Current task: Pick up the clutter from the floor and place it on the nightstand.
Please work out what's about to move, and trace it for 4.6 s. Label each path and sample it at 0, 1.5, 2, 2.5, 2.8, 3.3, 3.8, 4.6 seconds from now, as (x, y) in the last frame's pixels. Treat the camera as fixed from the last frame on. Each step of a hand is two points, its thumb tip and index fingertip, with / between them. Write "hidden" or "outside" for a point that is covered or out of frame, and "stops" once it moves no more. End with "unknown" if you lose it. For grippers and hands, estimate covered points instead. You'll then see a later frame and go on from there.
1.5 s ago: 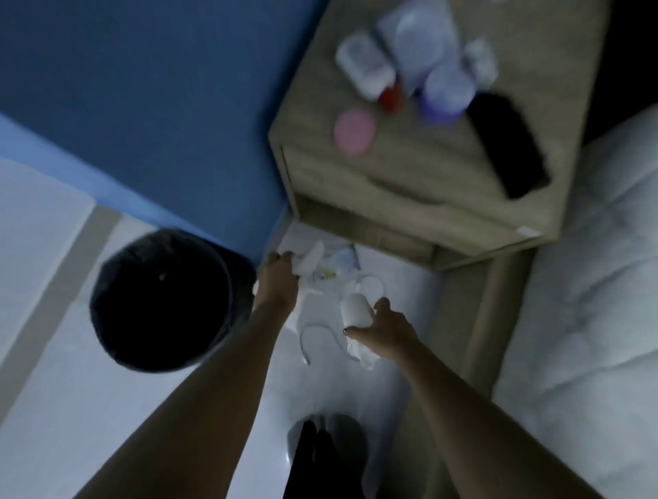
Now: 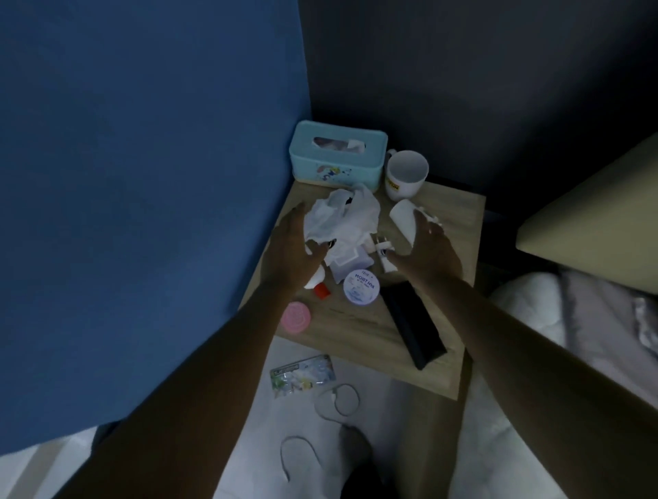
white paper cup stuffed with tissue: (408, 220) hidden (421, 227) stops
colorful printed plastic bag: (302, 376) hidden (316, 402) (333, 213) (333, 218) (328, 251) (325, 254) (329, 270)
white charging cable: (324, 419) (333, 463) (384, 485) (500, 291) (449, 256) (388, 278) (377, 250) (387, 303)
right hand: (386, 247)/(420, 209) (341, 431)/(342, 426) (374, 462)/(358, 473) (476, 161)/(464, 171) (407, 180)/(411, 182) (383, 248)/(385, 231) (377, 254)/(379, 231) (360, 246)/(367, 239)

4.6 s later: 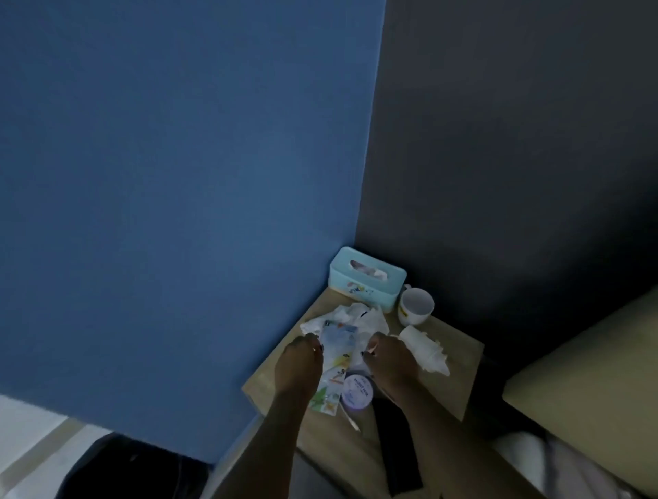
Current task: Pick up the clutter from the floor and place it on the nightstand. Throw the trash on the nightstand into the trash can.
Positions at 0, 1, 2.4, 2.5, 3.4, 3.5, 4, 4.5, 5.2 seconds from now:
crumpled white tissue: (362, 321) (360, 326) (339, 285) (331, 283) outside outside (144, 481) (145, 468) (152, 480)
colorful printed plastic bag: (334, 362) (358, 378) (319, 333) (313, 332) outside outside outside (117, 498) outside
left hand: (318, 342)/(315, 345) (370, 407)/(344, 384) (335, 353)/(298, 318) (332, 353)/(288, 318) outside outside outside (139, 487)/outside (146, 493)/(124, 486)
right hand: (363, 351)/(370, 348) (381, 383)/(385, 369) (360, 280)/(350, 279) (356, 279)/(345, 279) outside outside (131, 467)/(125, 476) (148, 489)/(137, 490) (158, 477)/(146, 470)

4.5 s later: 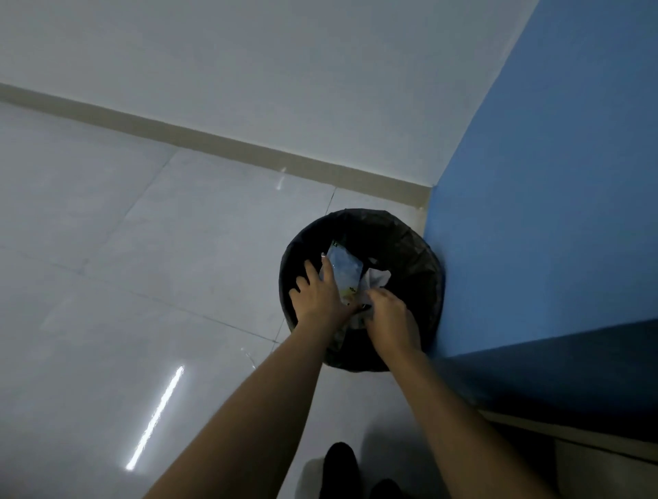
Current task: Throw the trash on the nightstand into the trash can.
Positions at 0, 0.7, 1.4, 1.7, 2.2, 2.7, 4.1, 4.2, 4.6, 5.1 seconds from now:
crumpled white tissue: (372, 283) (367, 301) (367, 301) (367, 301) (367, 301) (367, 301) hidden hidden hidden hidden
white paper cup stuffed with tissue: hidden hidden hidden hidden hidden hidden (381, 310) (377, 290) (364, 318) (382, 399)
colorful printed plastic bag: (344, 278) (342, 292) stops
left hand: (368, 299)/(322, 252) (364, 309)/(356, 277) (403, 495)/(385, 415) unknown
right hand: (369, 310)/(362, 297) (388, 316)/(386, 295) outside unknown

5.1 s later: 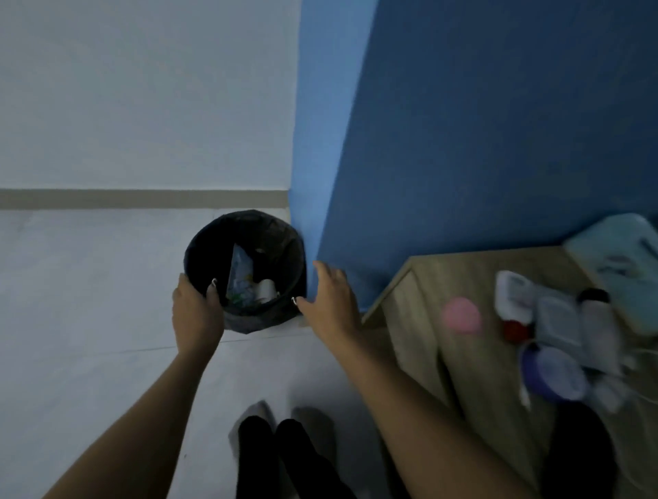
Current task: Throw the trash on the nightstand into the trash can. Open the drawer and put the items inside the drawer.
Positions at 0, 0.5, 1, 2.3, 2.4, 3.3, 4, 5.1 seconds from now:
wooden nightstand drawer: (427, 365) (427, 365) (427, 365) (386, 393) (383, 395) (373, 398) (388, 416) hidden
left hand: (211, 286)/(182, 277) (361, 352)/(331, 320) (452, 385)/(424, 352) (386, 392)/(378, 374) (372, 393)/(367, 376) (352, 399)/(340, 373) (351, 305)/(335, 296) unknown
right hand: (298, 294)/(315, 262) (559, 435)/(569, 399) (633, 461)/(619, 442) (627, 468)/(626, 449) (627, 467)/(626, 449) (628, 468)/(622, 448) (458, 328)/(482, 294) unknown

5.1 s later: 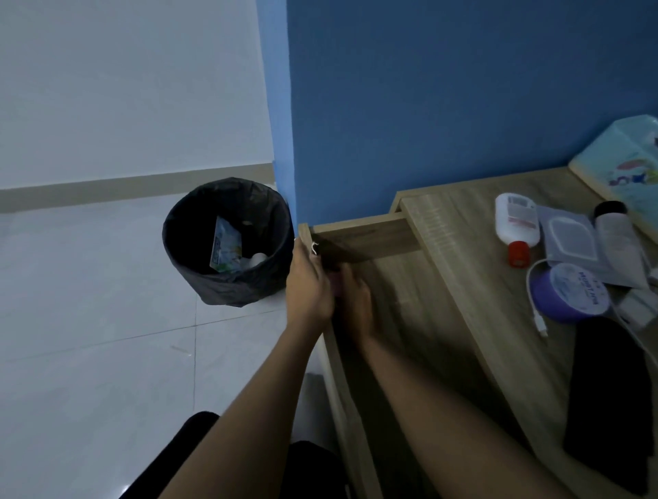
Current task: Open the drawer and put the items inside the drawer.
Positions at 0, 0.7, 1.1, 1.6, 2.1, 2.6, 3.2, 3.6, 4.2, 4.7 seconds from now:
wooden nightstand drawer: hidden (399, 371) (400, 376) (400, 376) (395, 381) (393, 372) (393, 372) (409, 379) (403, 378) (400, 377)
round purple jar: (571, 292) (571, 292) (566, 284) (560, 274) (389, 241) (356, 276) (356, 275) (365, 276) stops
lavender wet wipes pack: (575, 242) (575, 242) (575, 242) (575, 242) (575, 242) (575, 242) (575, 242) (575, 242) (565, 225) (565, 223)

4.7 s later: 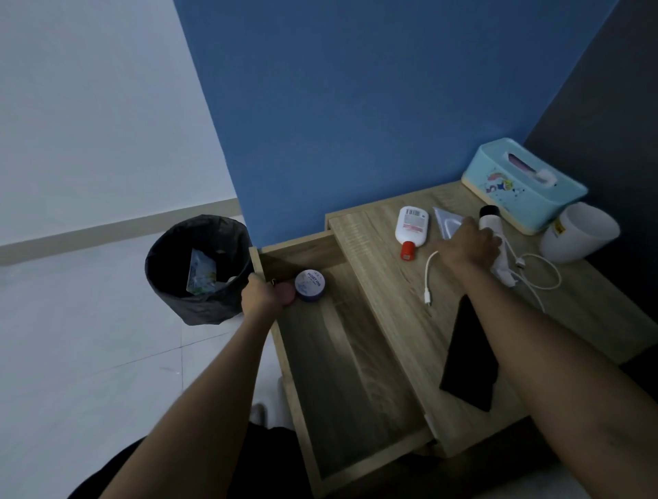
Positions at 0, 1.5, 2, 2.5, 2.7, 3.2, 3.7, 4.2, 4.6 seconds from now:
lavender wet wipes pack: (450, 224) (309, 311) (303, 317) (298, 322) (304, 333) stops
long black pouch: (471, 355) (471, 355) (471, 355) (471, 355) (471, 355) (471, 355) (468, 334) (403, 313) (328, 318)
left hand: (271, 285)/(260, 283) (274, 287)/(265, 284) (268, 285)/(261, 284) (266, 285)/(261, 283) (275, 301)/(269, 302) (295, 333)/(268, 296) (292, 359)/(266, 313) (287, 348)/(276, 339) (292, 351)/(275, 330)
right hand: (443, 242)/(466, 227) (307, 337)/(315, 313) unknown

